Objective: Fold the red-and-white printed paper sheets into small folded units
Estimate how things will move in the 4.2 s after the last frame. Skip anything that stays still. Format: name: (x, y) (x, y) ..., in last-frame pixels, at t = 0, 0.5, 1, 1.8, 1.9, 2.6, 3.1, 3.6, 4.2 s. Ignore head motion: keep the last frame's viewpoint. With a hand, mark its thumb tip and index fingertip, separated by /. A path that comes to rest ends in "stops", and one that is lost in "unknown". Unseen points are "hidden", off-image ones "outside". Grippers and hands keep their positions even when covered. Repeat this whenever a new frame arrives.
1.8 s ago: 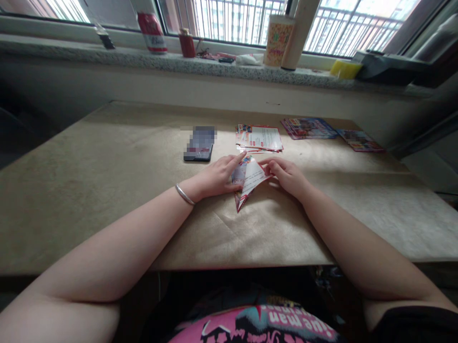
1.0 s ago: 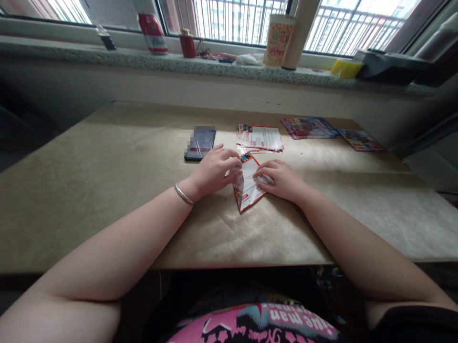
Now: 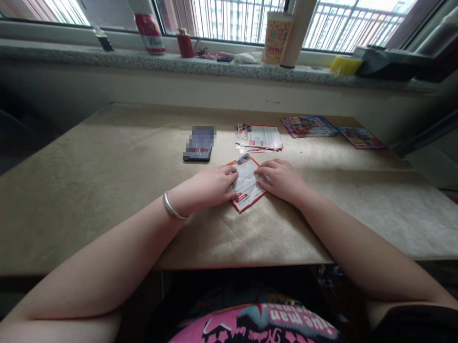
red-and-white printed paper sheet: (246, 182) (246, 183) (246, 183) (247, 180) (246, 179) (245, 166) (248, 163) stops
left hand: (238, 195)/(238, 180) (238, 197)/(239, 171) (233, 184)/(238, 172) (236, 189)/(244, 189) (233, 186)/(242, 187) (226, 176)/(232, 174) (225, 167)/(221, 166) (225, 169)/(225, 171) (223, 168)/(229, 162)
right hand: (257, 182)/(254, 176) (258, 185)/(253, 185) (266, 191)/(258, 185) (267, 184)/(262, 189) (267, 183)/(261, 187) (265, 177)/(262, 176) (272, 170)/(272, 173) (267, 171)/(268, 170) (269, 173)/(269, 175)

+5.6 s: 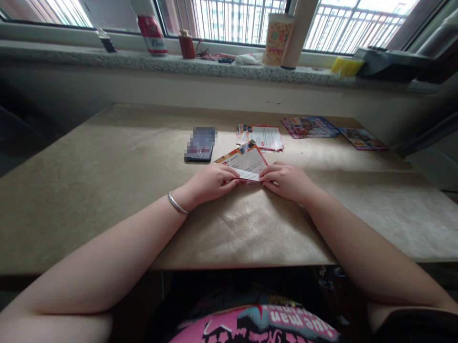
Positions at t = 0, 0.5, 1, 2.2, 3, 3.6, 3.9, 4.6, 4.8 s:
left hand: (238, 181)/(244, 184) (235, 174)/(234, 175) (233, 172)/(232, 176) (236, 180)/(241, 178) (238, 178)/(238, 178) (240, 176)/(241, 173) (240, 176)/(240, 172) (239, 181)/(242, 171) (241, 181)/(244, 170)
right hand: (263, 183)/(260, 186) (262, 181)/(257, 177) (260, 181)/(252, 179) (260, 179)/(253, 179) (261, 178)/(256, 181) (260, 176)/(255, 178) (260, 176)/(255, 177) (263, 175)/(257, 176) (268, 175)/(264, 178)

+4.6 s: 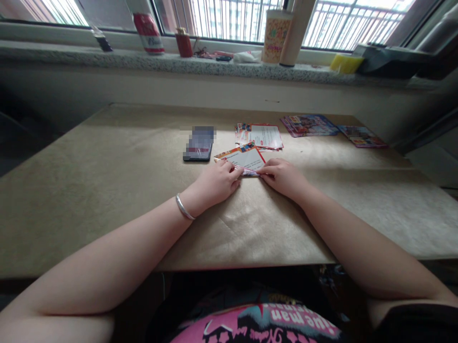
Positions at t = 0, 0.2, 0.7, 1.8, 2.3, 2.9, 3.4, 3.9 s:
left hand: (239, 180)/(242, 170) (240, 181)/(244, 170) (245, 186)/(244, 171) (250, 187)/(254, 173) stops
right hand: (262, 174)/(256, 175) (268, 175)/(264, 177) (268, 174)/(264, 177) (273, 174)/(265, 174) (270, 178)/(261, 178) (279, 178)/(273, 179) (285, 172)/(278, 174) (265, 178)/(258, 179)

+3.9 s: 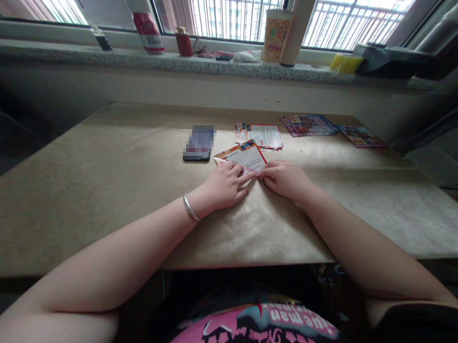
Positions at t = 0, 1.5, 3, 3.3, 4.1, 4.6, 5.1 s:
left hand: (250, 190)/(255, 173) (233, 181)/(236, 179) (228, 179)/(235, 181) (221, 178)/(221, 184) (232, 183)/(238, 180) (230, 180)/(229, 181) (225, 178)/(223, 183)
right hand: (265, 177)/(257, 179) (265, 177)/(258, 180) (264, 177)/(258, 179) (265, 177)/(259, 179) (256, 179)/(247, 177) (267, 179)/(256, 179) (276, 175)/(267, 180)

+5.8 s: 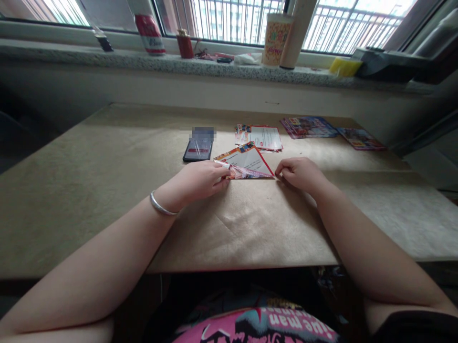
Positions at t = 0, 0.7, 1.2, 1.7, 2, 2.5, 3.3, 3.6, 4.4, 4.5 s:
red-and-white printed paper sheet: (245, 163) (250, 167) (253, 173) (253, 172) (254, 171) (256, 173) stops
left hand: (228, 179)/(229, 179) (240, 191)/(245, 171) (241, 189)/(243, 185) (243, 193)/(239, 178) (241, 187)/(244, 186) (235, 183)/(242, 183) (236, 189)/(246, 178) (236, 187)/(247, 179) (241, 197)/(252, 180) (241, 196)/(251, 181)
right hand: (284, 171)/(277, 175) (271, 179)/(261, 180) (274, 172)/(262, 169) (265, 184)/(260, 175) (265, 181)/(259, 182) (263, 187)/(260, 189) (263, 173)/(268, 178) (263, 175)/(270, 178) (257, 178)/(262, 178) (259, 177)/(263, 178)

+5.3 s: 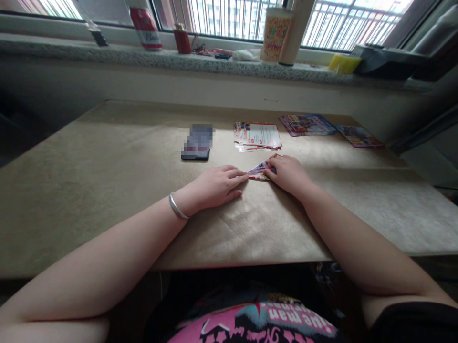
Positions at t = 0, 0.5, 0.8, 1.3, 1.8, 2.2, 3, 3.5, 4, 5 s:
left hand: (243, 192)/(251, 178) (244, 193)/(252, 177) (246, 192)/(251, 177) (246, 192)/(250, 178) (246, 192)/(250, 177) (242, 187)/(245, 178) (241, 182)/(244, 174) (245, 188)/(249, 177) (247, 188)/(251, 177) (250, 193)/(258, 180)
right hand: (265, 170)/(267, 171) (256, 171)/(261, 175) (259, 172)/(263, 175) (258, 172)/(263, 174) (258, 172)/(263, 174) (258, 172)/(263, 175) (256, 172)/(260, 174) (262, 169)/(267, 173) (262, 168)/(267, 170) (272, 164)/(273, 161)

